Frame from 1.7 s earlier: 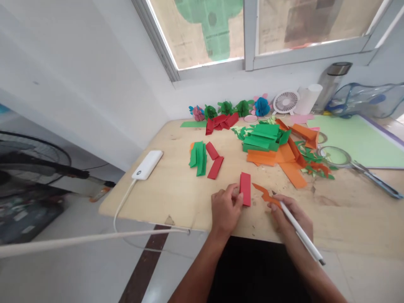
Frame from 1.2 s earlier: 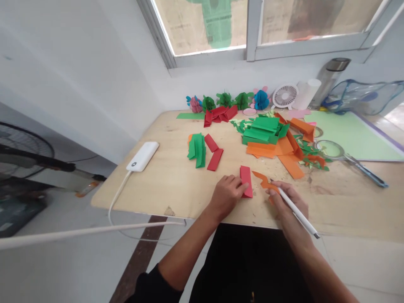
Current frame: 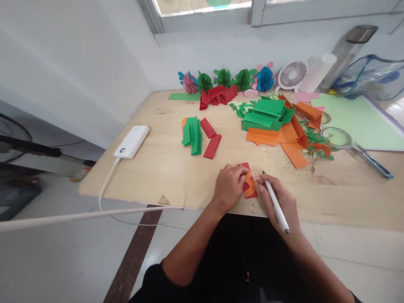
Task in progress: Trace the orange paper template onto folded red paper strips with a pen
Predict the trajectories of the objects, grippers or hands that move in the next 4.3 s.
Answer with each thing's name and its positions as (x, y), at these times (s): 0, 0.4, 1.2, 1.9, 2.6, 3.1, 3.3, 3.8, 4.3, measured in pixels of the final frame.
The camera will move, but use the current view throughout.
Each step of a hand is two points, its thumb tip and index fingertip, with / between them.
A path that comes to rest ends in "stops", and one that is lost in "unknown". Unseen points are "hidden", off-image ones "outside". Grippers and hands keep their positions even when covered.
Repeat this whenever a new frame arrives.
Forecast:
folded red paper strip: (248, 180) (246, 178) (248, 176) (226, 182) (226, 182) (231, 182) stops
orange paper template: (250, 183) (248, 180) (226, 186) (234, 182) (228, 182) (232, 182) (233, 183) (231, 183) (229, 182)
white pen: (276, 204) (270, 203) (253, 198) (261, 201) (239, 212) (245, 214) (246, 213) (239, 206) (242, 203)
left hand: (242, 176)/(249, 176) (242, 176)/(248, 177) (222, 183)/(228, 182) (229, 180)/(233, 180) (224, 182)/(227, 182) (232, 191)/(230, 174) (231, 192)/(230, 177) (227, 188)/(229, 180) (225, 187)/(227, 180)
right hand: (259, 187)/(258, 180) (257, 189)/(255, 180) (261, 189)/(254, 180) (255, 188)/(255, 183) (238, 196)/(225, 188) (244, 198)/(230, 190) (247, 197)/(233, 190) (236, 191)/(232, 187) (238, 189)/(229, 186)

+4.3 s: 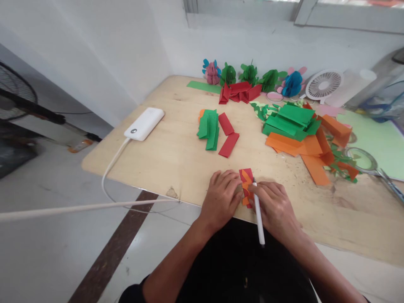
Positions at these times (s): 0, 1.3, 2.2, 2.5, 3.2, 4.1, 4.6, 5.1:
orange paper template: (246, 187) (249, 184) (247, 197) stops
white pen: (259, 213) (261, 203) (262, 217) (263, 217) (260, 216) (255, 218) stops
left hand: (241, 192)/(244, 185) (245, 200)/(248, 198) (244, 200)/(245, 195) (245, 196)/(243, 197) (244, 194)/(243, 194) (243, 195)/(243, 194) (242, 195)/(243, 193) (238, 195)/(243, 190)
right hand: (256, 197)/(247, 192) (258, 190)/(250, 181) (256, 201)/(250, 195) (256, 200)/(250, 194) (257, 200)/(249, 193) (256, 203)/(242, 192) (254, 203)/(243, 194) (256, 203)/(244, 195)

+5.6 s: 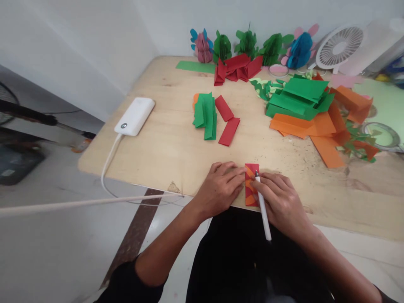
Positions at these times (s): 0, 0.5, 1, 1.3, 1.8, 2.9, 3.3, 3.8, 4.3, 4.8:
left hand: (243, 185)/(246, 182) (243, 185)/(245, 182) (248, 194)/(247, 181) (248, 197)/(246, 181) (249, 197)/(246, 180) (250, 197)/(245, 180) (250, 197)/(246, 180) (248, 197)/(245, 181) stops

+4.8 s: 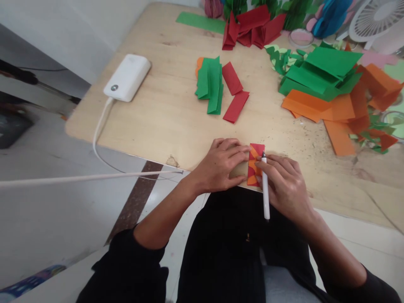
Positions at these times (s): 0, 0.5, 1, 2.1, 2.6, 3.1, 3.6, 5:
white pen: (265, 188) (265, 188) (265, 189) (265, 190) (267, 190) (292, 155) (286, 154) (292, 169)
left hand: (247, 178)/(248, 163) (246, 177)/(249, 163) (246, 175)/(248, 165) (256, 180)/(254, 161) (255, 179)/(255, 162) (255, 178)/(255, 160) (254, 177)/(254, 162) (254, 178)/(256, 165)
right hand: (265, 174)/(255, 165) (266, 175)/(255, 166) (266, 176)/(252, 166) (266, 176)/(252, 166) (264, 175)/(253, 162) (263, 148)/(259, 147) (261, 147)/(257, 147) (267, 159)/(263, 158)

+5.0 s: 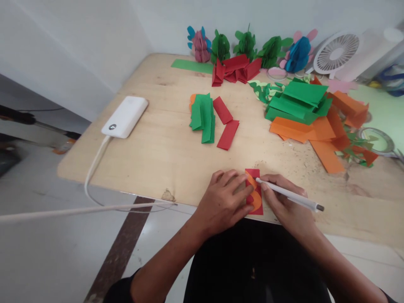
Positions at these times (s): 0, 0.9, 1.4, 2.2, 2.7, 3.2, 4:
white pen: (289, 194) (296, 210) (295, 214) (299, 207) (300, 213) (303, 219) (306, 229)
right hand: (264, 185)/(259, 184) (269, 198)/(265, 194) (268, 200)/(263, 198) (269, 198)/(267, 198) (272, 202)/(268, 200) (274, 206)/(270, 205) (276, 212)/(272, 211)

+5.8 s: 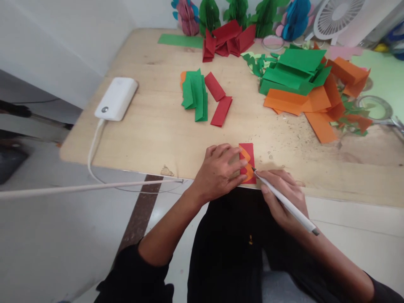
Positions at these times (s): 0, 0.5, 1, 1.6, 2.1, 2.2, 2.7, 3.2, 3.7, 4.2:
white pen: (286, 202) (283, 201) (289, 194) (284, 196) (283, 195) (283, 196) (283, 195) (288, 193) (293, 191) (295, 188)
right hand: (263, 186)/(254, 177) (262, 185)/(255, 176) (258, 186)/(253, 185) (254, 188)/(250, 188) (254, 187)/(249, 188) (253, 187)/(249, 188) (254, 187)/(250, 188) (258, 184)/(255, 185) (263, 182)/(259, 184) (266, 179)/(263, 181)

